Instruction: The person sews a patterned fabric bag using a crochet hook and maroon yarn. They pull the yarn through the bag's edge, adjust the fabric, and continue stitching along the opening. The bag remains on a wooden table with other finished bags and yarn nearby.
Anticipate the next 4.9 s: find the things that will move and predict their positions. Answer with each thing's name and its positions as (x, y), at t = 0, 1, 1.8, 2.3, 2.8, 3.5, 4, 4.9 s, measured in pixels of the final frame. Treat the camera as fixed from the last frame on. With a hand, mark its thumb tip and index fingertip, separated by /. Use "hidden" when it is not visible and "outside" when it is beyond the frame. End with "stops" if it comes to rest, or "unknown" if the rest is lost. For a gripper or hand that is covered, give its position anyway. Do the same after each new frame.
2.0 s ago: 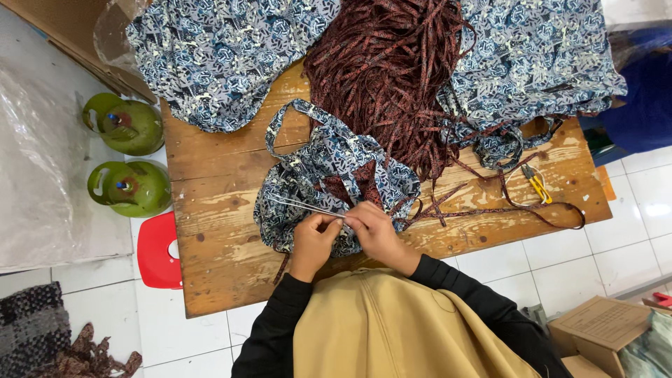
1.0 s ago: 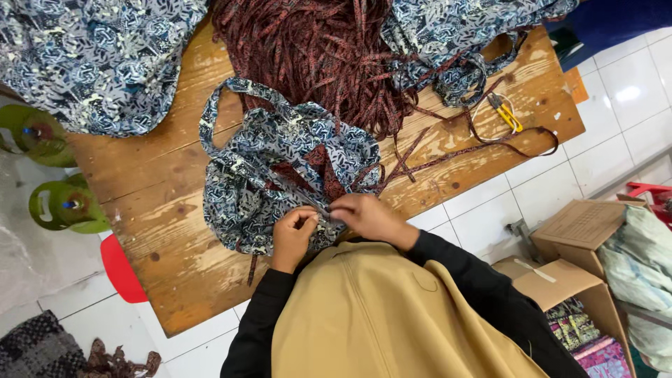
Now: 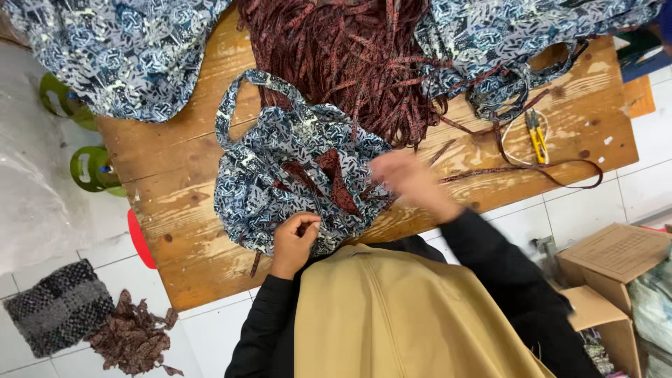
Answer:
thin metal hook tool: (314, 200) hidden hidden (314, 225) (313, 228) (306, 220) (300, 212) (289, 216)
yellow thread snips with white cord: (537, 139) (537, 139) (554, 137) hidden hidden hidden (324, 226) hidden
maroon fabric drawstring: (483, 172) (483, 172) (483, 172) (483, 172) (441, 191) (444, 190) (441, 193) (437, 195)
left hand: (316, 223)/(317, 220) (315, 230)/(315, 226) (307, 239)/(307, 236) (309, 245)/(310, 240) (312, 249)/(311, 246) (314, 252)/(312, 249) (313, 254)/(314, 249) (312, 250)/(313, 243)
right hand: (396, 169)/(383, 165) (320, 195)/(320, 190) (556, 141)/(551, 132) (351, 240)/(336, 235) (333, 249)/(339, 256) (322, 223)/(330, 228) (311, 236)/(315, 235) (332, 253)/(325, 262)

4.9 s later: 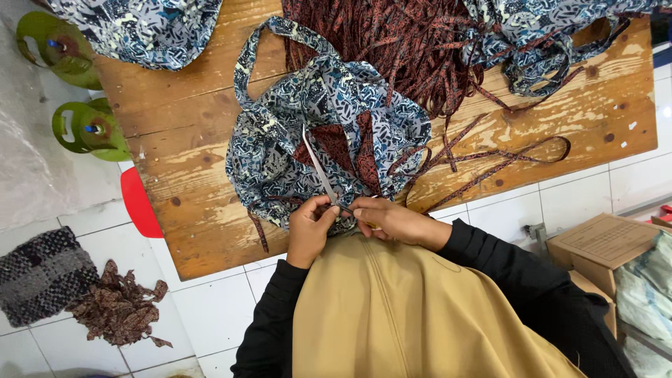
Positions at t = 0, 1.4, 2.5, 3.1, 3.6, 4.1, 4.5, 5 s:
blue patterned fabric bag: (326, 142) (328, 144) (314, 148) (310, 160) (314, 157) (314, 159) (310, 152) (317, 141)
thin metal hook tool: (319, 168) (389, 106) hidden (539, 109) stops
maroon fabric drawstring: (478, 155) (489, 154) (440, 164) (446, 187) (251, 247) (271, 254) (444, 179) (448, 179)
left hand: (336, 208)/(336, 200) (333, 212)/(334, 201) (267, 232)/(269, 229) (280, 221)/(284, 217) (199, 259)/(215, 247) (162, 285)/(171, 277) (304, 221)/(300, 215) (310, 213)/(309, 211)
right hand: (358, 211)/(348, 220) (392, 141)/(383, 149) (486, 105)/(481, 89) (311, 225)/(313, 218) (322, 215)/(328, 202) (329, 216)/(330, 207) (331, 209)/(327, 198) (317, 207)/(326, 194)

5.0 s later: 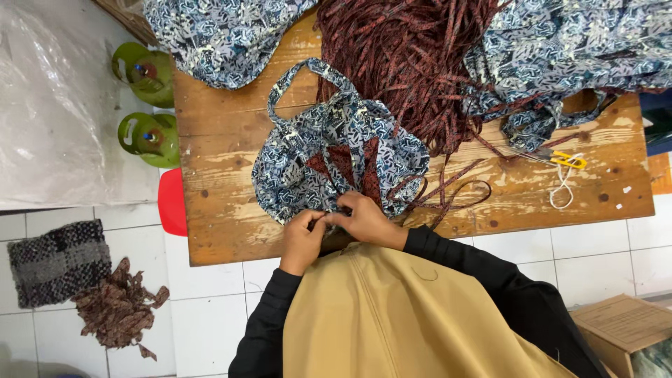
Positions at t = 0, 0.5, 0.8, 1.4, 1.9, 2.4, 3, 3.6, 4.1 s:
maroon fabric drawstring: (446, 202) (443, 201) (451, 198) (451, 192) (445, 192) (438, 189) (438, 187) (442, 189) (447, 186)
left hand: (325, 220)/(324, 218) (331, 216)/(329, 213) (326, 222)/(322, 217) (301, 208)/(310, 208) (321, 218)/(319, 205) (339, 233)/(335, 229) (348, 236)/(338, 230) (361, 226)/(351, 225) (364, 222)/(366, 209)
right hand: (332, 215)/(340, 206) (343, 209)/(351, 198) (381, 207)/(366, 191) (363, 201)/(366, 195) (341, 200)/(339, 204) (389, 203)/(386, 210) (393, 205)/(377, 207) (365, 214)/(364, 217) (381, 213)/(380, 208)

